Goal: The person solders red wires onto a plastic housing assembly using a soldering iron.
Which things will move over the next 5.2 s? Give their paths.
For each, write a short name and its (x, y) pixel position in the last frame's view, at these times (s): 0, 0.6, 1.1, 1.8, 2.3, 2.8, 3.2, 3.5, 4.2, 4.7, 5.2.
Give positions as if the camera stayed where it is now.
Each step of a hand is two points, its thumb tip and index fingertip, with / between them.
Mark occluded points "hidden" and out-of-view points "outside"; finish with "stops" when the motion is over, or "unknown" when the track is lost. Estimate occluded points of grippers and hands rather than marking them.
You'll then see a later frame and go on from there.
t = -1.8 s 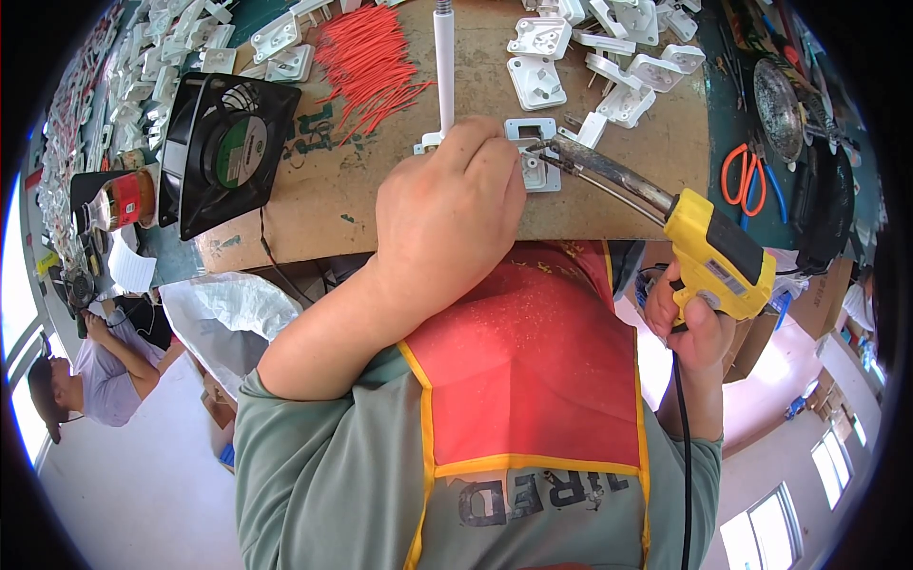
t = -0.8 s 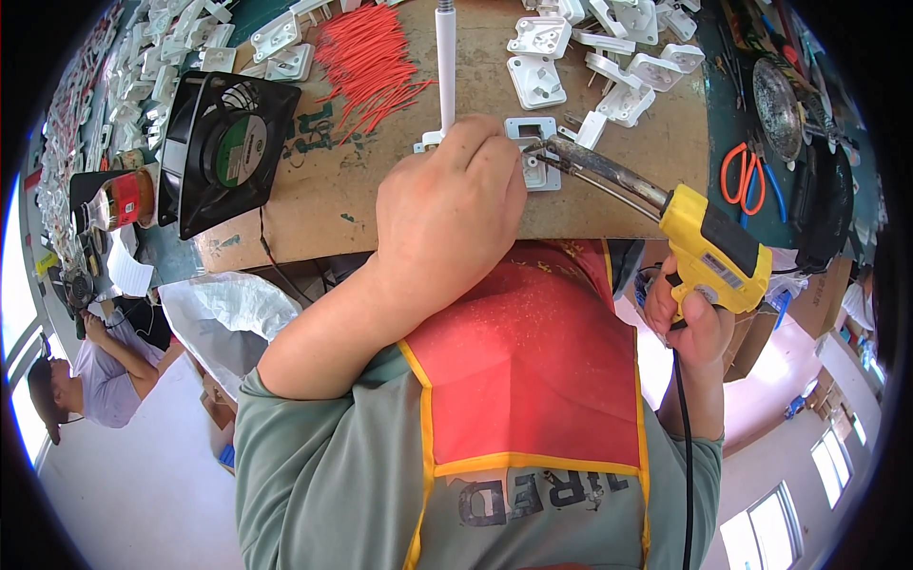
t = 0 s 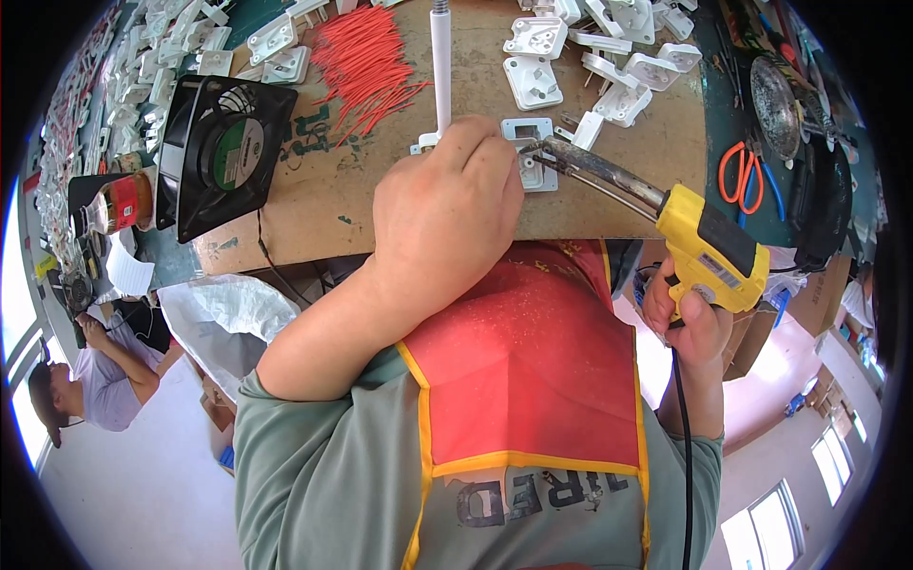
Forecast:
yellow soldering gun: (700, 245) (798, 260) (807, 229) (734, 200) (737, 200) (738, 200) (739, 201) (721, 219) (694, 274) stops
left hand: (508, 170)/(501, 165) (507, 164)/(505, 158) (500, 163)/(499, 157) (502, 167)/(503, 162) (483, 173)/(486, 154) (407, 101)/(396, 97) (375, 121)/(371, 113) (378, 151)/(378, 139) (442, 194)/(435, 184) (435, 201)/(447, 186) (452, 201)/(462, 189)
right hand: (694, 301)/(662, 255) (774, 307)/(755, 217) (784, 229)/(781, 202) (717, 250)/(687, 173) (720, 245)/(693, 173) (719, 245)/(692, 171) (722, 246)/(692, 173) (703, 273)/(672, 194) (673, 354)/(647, 247) stops

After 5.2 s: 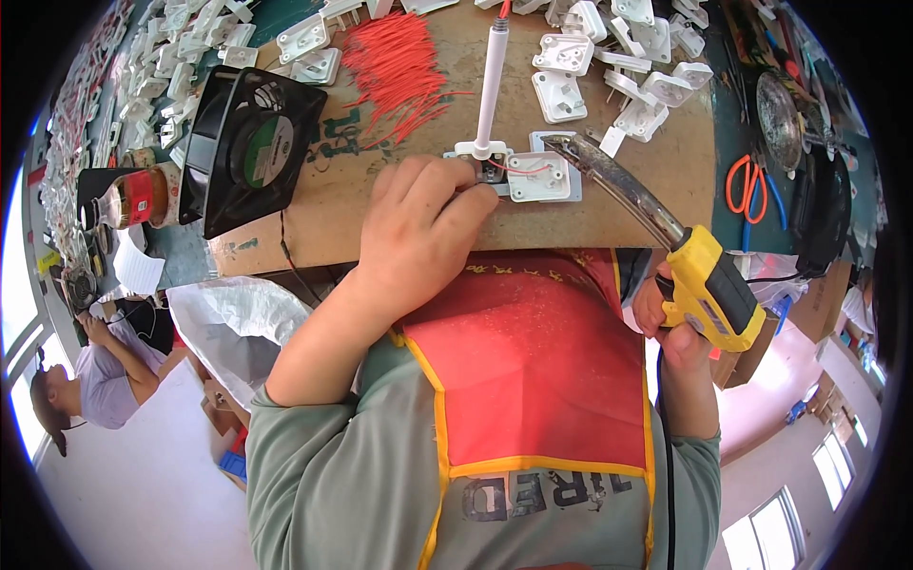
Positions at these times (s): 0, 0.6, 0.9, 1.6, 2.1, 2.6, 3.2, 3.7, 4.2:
yellow soldering gun: (705, 282) (676, 288) (661, 284) (659, 281) (673, 286) (685, 287) (700, 285) (677, 288) (666, 296)
short red wire: hidden hidden hidden hidden hidden hidden hidden (430, 181) (476, 181)
left hand: (475, 209)/(486, 197) (467, 186)/(467, 176) stops
right hand: (683, 351)/(661, 254) (650, 346)/(633, 284) (632, 337)/(625, 306) (630, 334)/(620, 307) (652, 358)/(629, 271) (663, 360)/(642, 269) (675, 352)/(655, 265) (657, 356)/(633, 274) (637, 348)/(621, 297)

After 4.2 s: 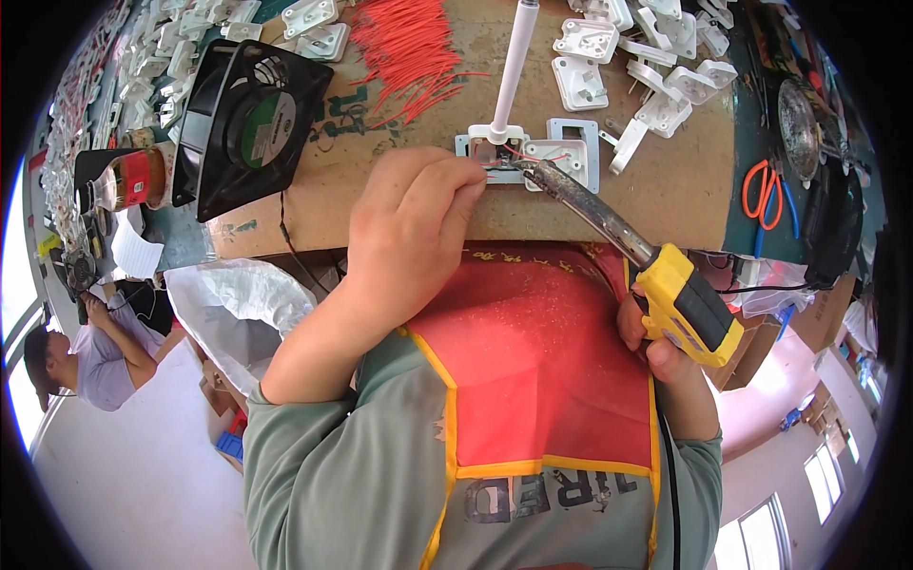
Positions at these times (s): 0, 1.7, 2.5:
yellow soldering gun: (678, 298) (676, 294) (719, 296)
short red wire: (488, 167) hidden (474, 186)
right hand: (646, 349)/(631, 295) (640, 341)/(638, 331) (694, 357)/(673, 271)

